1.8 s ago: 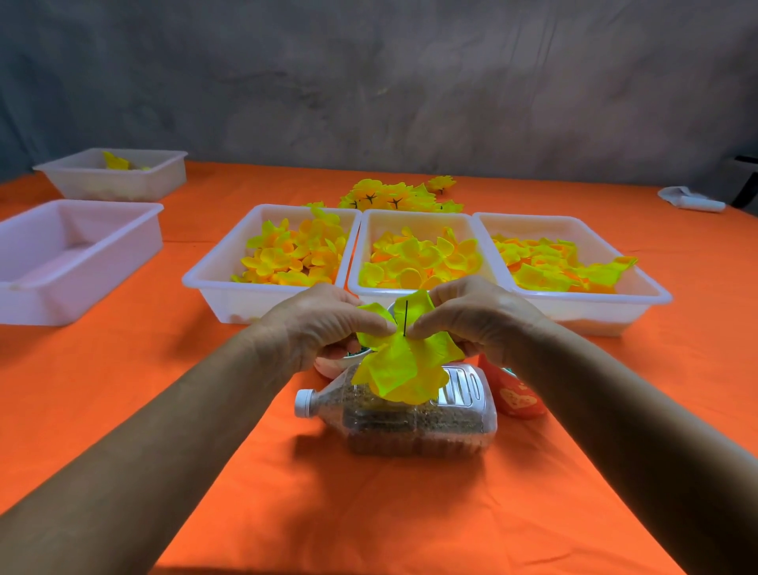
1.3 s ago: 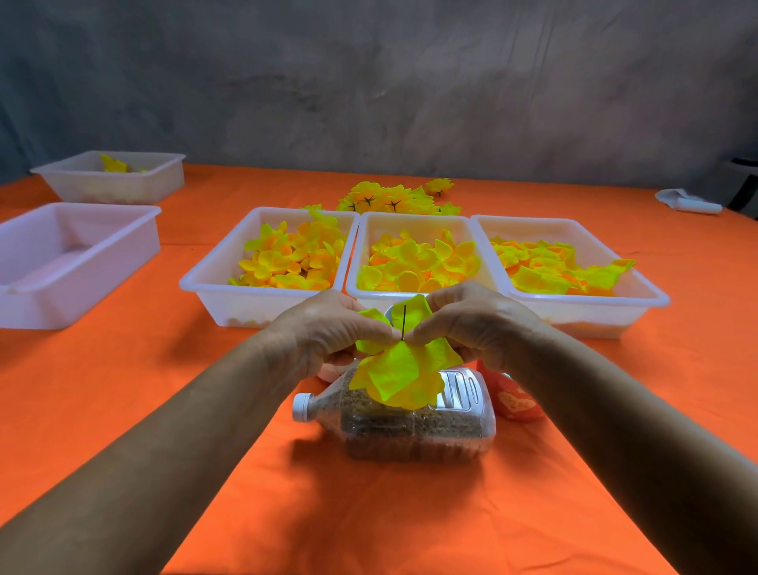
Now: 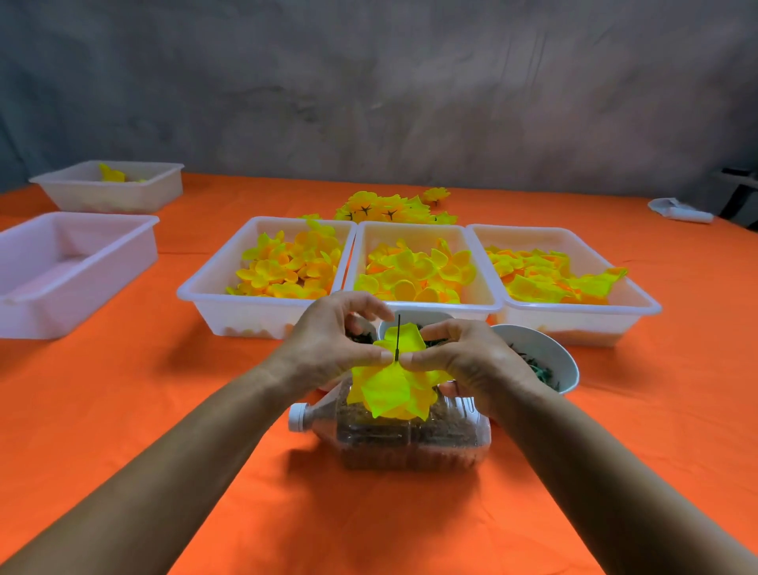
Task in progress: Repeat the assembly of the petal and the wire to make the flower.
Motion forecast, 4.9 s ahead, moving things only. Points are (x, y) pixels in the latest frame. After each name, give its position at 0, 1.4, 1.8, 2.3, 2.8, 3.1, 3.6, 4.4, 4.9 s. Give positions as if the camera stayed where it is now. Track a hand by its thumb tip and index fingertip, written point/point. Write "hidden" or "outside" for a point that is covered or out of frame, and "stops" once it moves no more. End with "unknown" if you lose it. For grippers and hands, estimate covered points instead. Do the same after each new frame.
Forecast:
yellow-green four-lobed petal piece: hidden hidden hidden (530, 286) (536, 273) (543, 273) (538, 254) (453, 271) (400, 265)
left hand: (392, 360)/(393, 328) (407, 366)/(394, 363) (408, 368)/(393, 362) (409, 363)/(394, 361) (407, 363)/(394, 359) (405, 366)/(393, 360) (406, 365)/(394, 359) (374, 245)/(390, 285) (395, 258)/(396, 253)
right hand: (394, 357)/(409, 332) (518, 288)/(525, 272) (532, 295)/(522, 282) (547, 279)/(545, 274) (542, 263)/(555, 264) (555, 270)/(558, 268) (539, 236)/(550, 236) (457, 285)/(464, 261) (415, 283)/(439, 200)

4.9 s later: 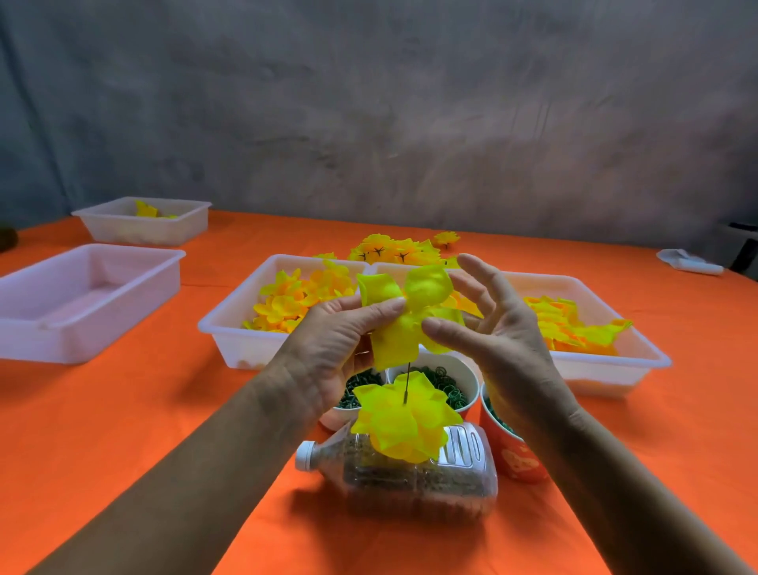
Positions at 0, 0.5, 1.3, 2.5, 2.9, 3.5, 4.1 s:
yellow-green four-lobed petal piece: (411, 313) (411, 321) (409, 331) (410, 353) (410, 361) stops
left hand: (407, 307)/(408, 301) (401, 299)/(404, 309) (401, 325)/(399, 327) (408, 354)/(403, 348) (409, 362)/(406, 355) (413, 369)/(407, 352) (412, 367)/(407, 347)
right hand: (425, 331)/(448, 255) (422, 327)/(407, 304) (412, 337)/(408, 312) (404, 352)/(406, 341) (407, 359)/(408, 354) (407, 365)/(401, 350) (408, 365)/(407, 338)

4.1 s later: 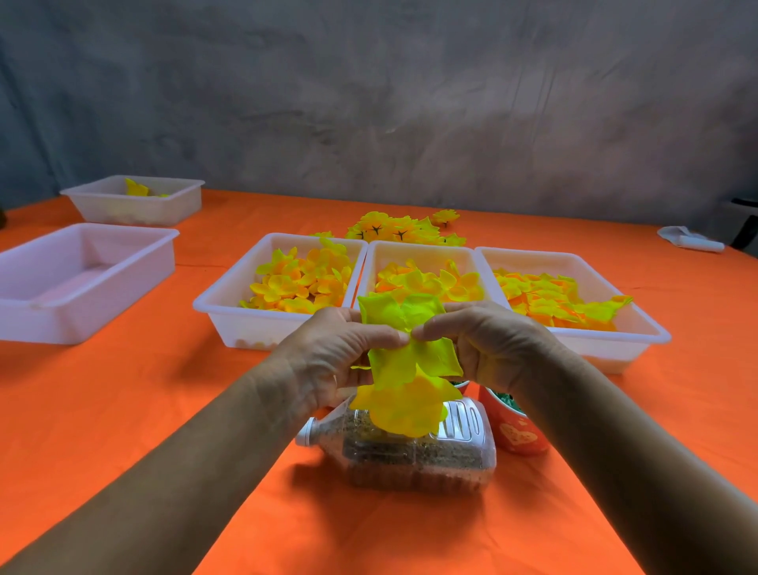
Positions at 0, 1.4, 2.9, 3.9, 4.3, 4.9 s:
yellow-green four-lobed petal piece: (409, 336) (408, 348) (405, 370) stops
left hand: (412, 342)/(406, 322) (405, 327)/(397, 323) (398, 365)/(388, 349) (400, 375)/(391, 353) (401, 375)/(396, 354) (400, 376)/(397, 358)
right hand: (407, 340)/(406, 313) (407, 345)/(412, 325) (408, 371)/(410, 348) (407, 376)/(403, 343) (406, 376)/(404, 348) (403, 380)/(406, 357)

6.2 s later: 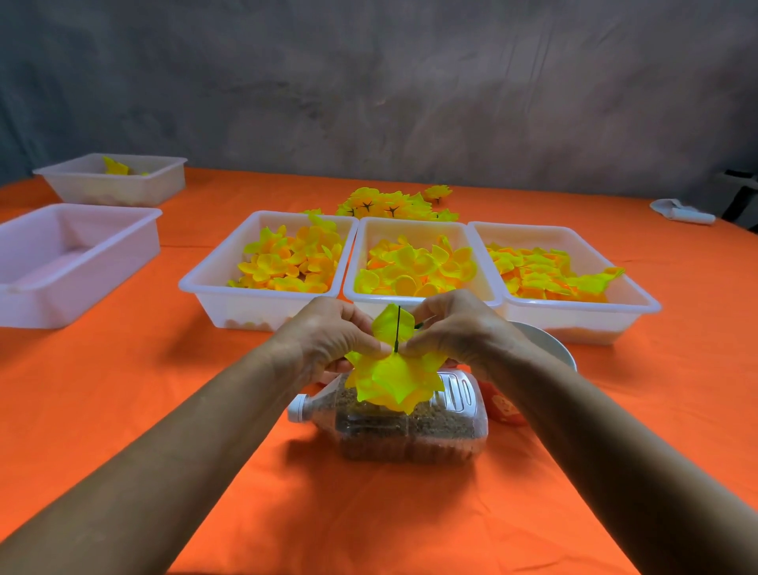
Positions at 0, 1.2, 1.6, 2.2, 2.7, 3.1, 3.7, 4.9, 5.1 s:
green star-shaped plastic calyx: hidden hidden hidden hidden hidden (527, 348) (523, 346) (396, 315) (406, 305)
left hand: (392, 353)/(374, 334) (403, 352)/(393, 353) (401, 354)/(396, 354) (402, 351)/(394, 354) (400, 351)/(393, 353) (401, 351)/(393, 353) (401, 351)/(394, 351) (407, 345)/(395, 353) (409, 345)/(399, 348)
right hand: (396, 353)/(400, 336) (393, 357)/(394, 350) (456, 331)/(449, 319) (520, 377)/(507, 370) (527, 359)/(511, 347) (535, 350)/(517, 337) (526, 348)/(515, 331) (402, 314)/(399, 308) (408, 307)/(409, 305)

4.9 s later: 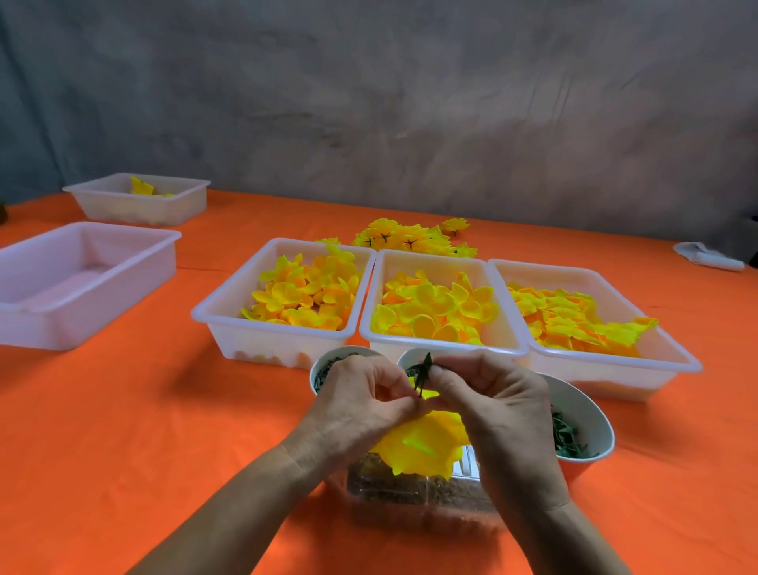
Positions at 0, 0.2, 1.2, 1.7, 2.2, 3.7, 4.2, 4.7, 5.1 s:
green star-shaped plastic calyx: (422, 371) (433, 362) (422, 373) (421, 374) (422, 391) (419, 412) (418, 412) (419, 412) (418, 421)
left hand: (430, 402)/(418, 414) (433, 403)/(422, 407) (437, 382)/(433, 386) (441, 382)/(426, 394) (421, 384)/(423, 388) (404, 397)/(409, 392) (418, 412)/(417, 407) (417, 413)/(415, 408) (433, 392)/(429, 394)
right hand: (428, 370)/(425, 364) (436, 364)/(438, 363) (427, 372)/(425, 360) (437, 376)/(425, 382) (424, 401)/(422, 402) (428, 401)/(423, 399) (411, 412)/(419, 411) (412, 416)/(422, 412) (400, 412)/(412, 412)

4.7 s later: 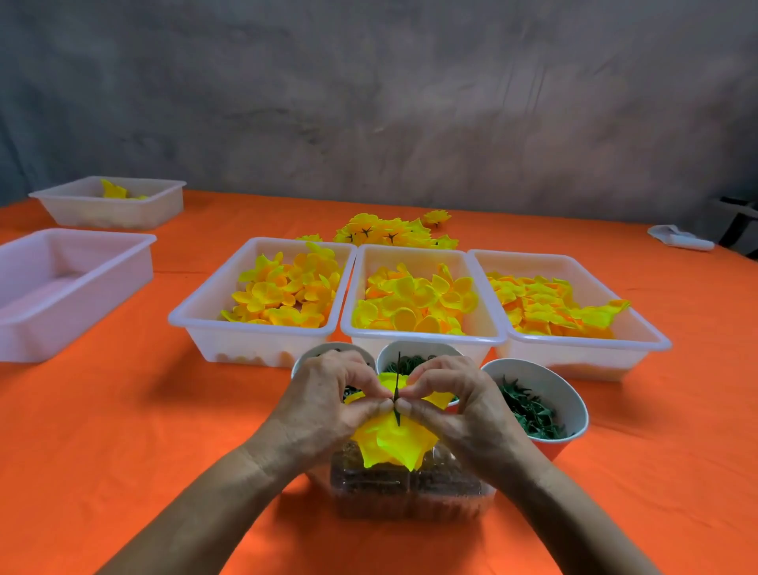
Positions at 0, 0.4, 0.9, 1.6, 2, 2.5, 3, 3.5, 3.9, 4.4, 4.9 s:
left hand: (396, 405)/(394, 400) (410, 383)/(404, 386) stops
right hand: (391, 408)/(399, 403) (378, 405)/(390, 403) (387, 406)/(395, 408) (384, 387)/(393, 408) (389, 404)/(374, 393) (380, 407)/(377, 398) (380, 413)/(382, 401) (378, 394)/(379, 390) (383, 399)/(387, 394) (382, 401)/(389, 410) (381, 400)/(380, 395)

